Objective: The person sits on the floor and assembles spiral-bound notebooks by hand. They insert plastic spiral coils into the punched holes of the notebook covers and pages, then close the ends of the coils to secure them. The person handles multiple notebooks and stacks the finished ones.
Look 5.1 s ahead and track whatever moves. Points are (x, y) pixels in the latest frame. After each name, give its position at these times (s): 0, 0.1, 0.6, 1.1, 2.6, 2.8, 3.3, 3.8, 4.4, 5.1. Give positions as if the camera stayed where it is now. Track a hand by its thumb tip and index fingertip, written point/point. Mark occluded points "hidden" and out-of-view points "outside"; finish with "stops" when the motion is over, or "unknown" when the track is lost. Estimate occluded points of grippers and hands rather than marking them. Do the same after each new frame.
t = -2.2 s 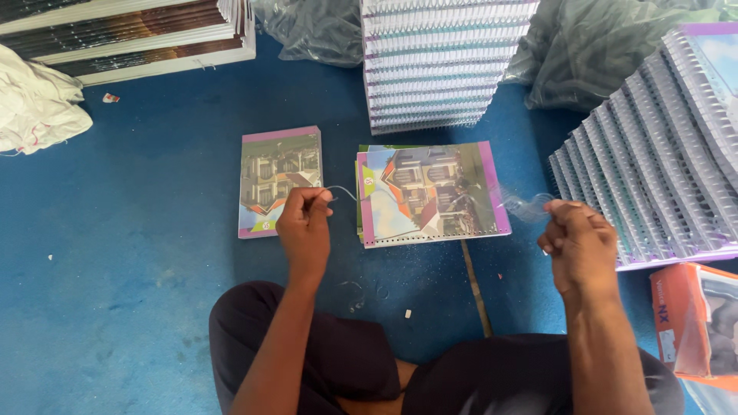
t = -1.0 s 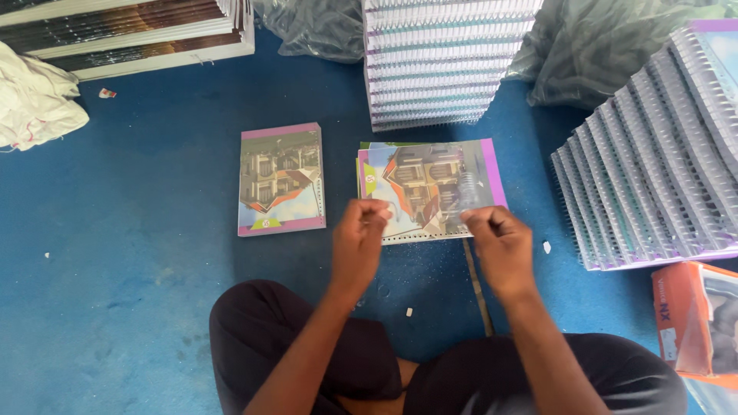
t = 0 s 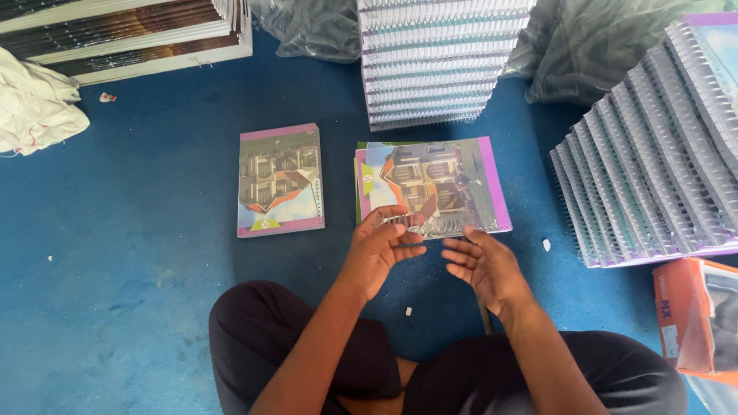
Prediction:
clear plastic spiral coil: (438, 226) (437, 224) (434, 235) (445, 229) (428, 254) (430, 249) (428, 239) (426, 257) (420, 255) (412, 251)
left hand: (399, 228)/(405, 211) (393, 227)/(401, 213) (395, 242)/(404, 233) (412, 241)/(416, 240) (435, 239)/(436, 248) (443, 245)/(436, 241) (436, 254)/(430, 227) (437, 270)/(436, 241) (434, 263)/(438, 241) (425, 261)/(421, 236)
right hand: (469, 230)/(459, 233) (476, 230)/(454, 231) (471, 228)/(454, 218) (457, 229)/(461, 212) (446, 236)/(450, 219) (446, 236)/(446, 221) (460, 238)/(458, 223) (452, 259)/(441, 247) (453, 254)/(449, 252) (443, 251)/(435, 240)

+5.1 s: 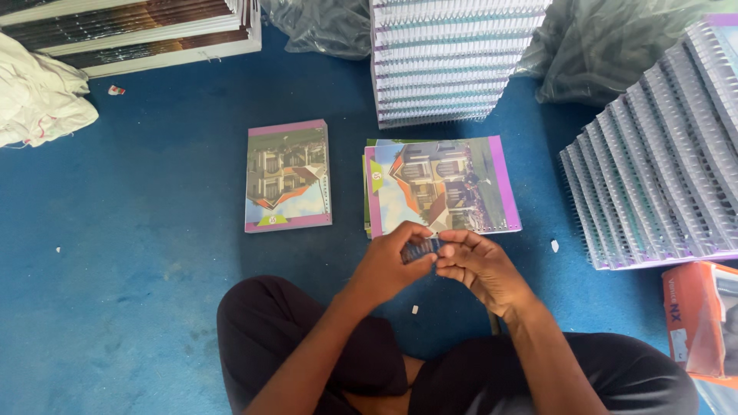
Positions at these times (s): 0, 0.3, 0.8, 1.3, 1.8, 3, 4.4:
clear plastic spiral coil: (419, 249) (393, 251) (394, 255) (400, 260) (385, 261) (407, 273) (386, 260)
left hand: (432, 259)/(428, 234) (407, 258)/(407, 240) (404, 259)/(404, 245) (405, 260)/(405, 253) (404, 258)/(403, 249) (416, 282)/(417, 264) (398, 266)/(394, 245)
right hand: (450, 249)/(442, 238) (421, 268)/(414, 260) (411, 266)/(410, 253) (411, 262)/(425, 278) (414, 251)/(423, 273) (428, 263)/(427, 274) (406, 269)/(400, 265)

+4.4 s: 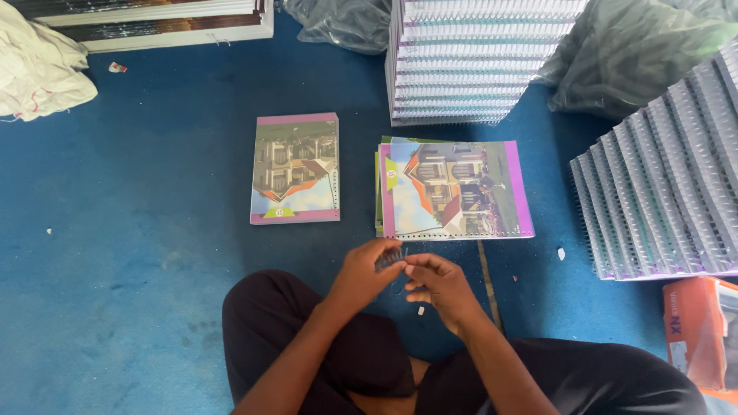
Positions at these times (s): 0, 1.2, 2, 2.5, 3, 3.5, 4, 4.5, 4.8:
clear plastic spiral coil: (390, 258) (376, 255) (367, 279) (372, 268) (373, 266) (368, 268) (369, 263) (359, 273) (358, 271)
left hand: (403, 264)/(399, 244) (392, 253)/(386, 234) (395, 245)/(397, 243) (386, 234)/(395, 241) (388, 232)/(395, 241) (391, 237)/(397, 238) (389, 231)/(395, 239) (386, 244)/(384, 233) (389, 235)/(386, 244)
right hand: (409, 268)/(403, 264) (404, 250)/(394, 255) (403, 246)/(393, 256) (405, 243)/(397, 252) (404, 242)/(395, 251) (404, 238)/(394, 250) (402, 246)/(394, 252) (404, 241)/(401, 250) (396, 252)/(397, 242)

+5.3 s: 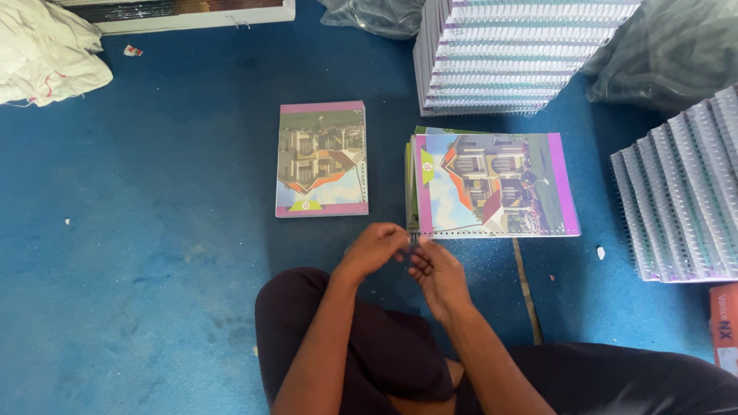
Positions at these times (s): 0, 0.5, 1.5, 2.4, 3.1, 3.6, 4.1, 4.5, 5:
left hand: (407, 237)/(408, 242) (419, 248)/(414, 237) (419, 231)/(412, 244) (413, 254)/(405, 229) (413, 252)/(406, 228) (414, 231)/(403, 241) (411, 251)/(405, 229) stops
right hand: (425, 239)/(419, 246) (433, 239)/(421, 247) (431, 243)/(430, 234) (431, 236)/(426, 243) (440, 223)/(425, 245) (432, 239)/(428, 237) (435, 229)/(424, 241) (429, 244)/(429, 241) (442, 231)/(425, 242)

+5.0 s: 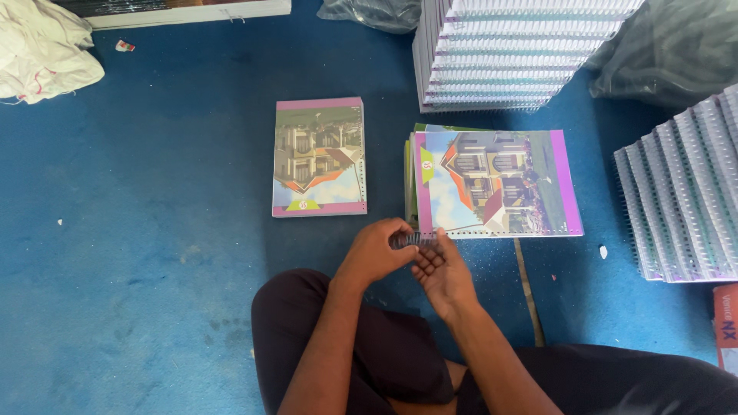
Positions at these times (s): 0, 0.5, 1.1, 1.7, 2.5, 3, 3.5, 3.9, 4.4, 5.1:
left hand: (413, 251)/(408, 237) (417, 247)/(410, 236) (418, 254)/(407, 223) (414, 254)/(407, 224) (414, 253)/(407, 227) (415, 247)/(408, 234) (409, 256)/(408, 232) (407, 236)/(409, 233) (419, 254)/(413, 229) (419, 256)/(414, 227)
right hand: (442, 230)/(425, 241) (445, 223)/(423, 245) (435, 230)/(432, 238) (429, 240)/(429, 237) (447, 227)/(426, 237) (432, 238)/(430, 229) (437, 223)/(433, 243) (436, 243)/(434, 232) (446, 223)/(430, 238) (455, 230)/(438, 229)

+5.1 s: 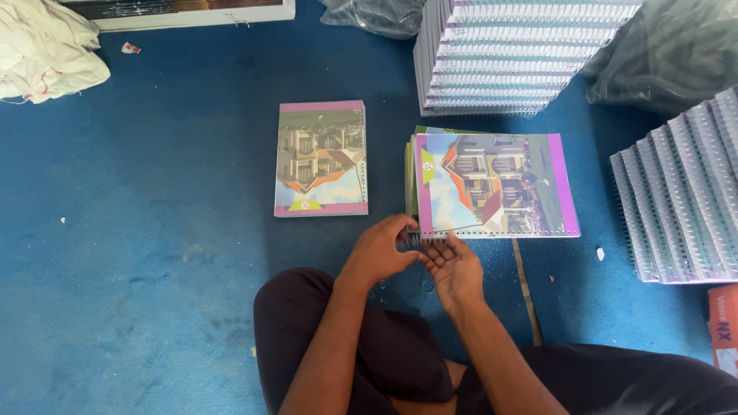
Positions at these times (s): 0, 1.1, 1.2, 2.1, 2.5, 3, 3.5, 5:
left hand: (418, 258)/(413, 229) (421, 257)/(415, 223) (418, 256)/(413, 229) (425, 251)/(413, 238) (420, 256)/(413, 232) (422, 243)/(416, 234) (417, 257)/(412, 228) (421, 257)/(414, 230)
right hand: (454, 233)/(437, 231) (437, 230)/(435, 237) (437, 225)/(432, 238) (458, 231)/(435, 232) (459, 232)/(439, 230) (452, 224)/(434, 225) (442, 224)/(438, 236) (464, 233)/(445, 231)

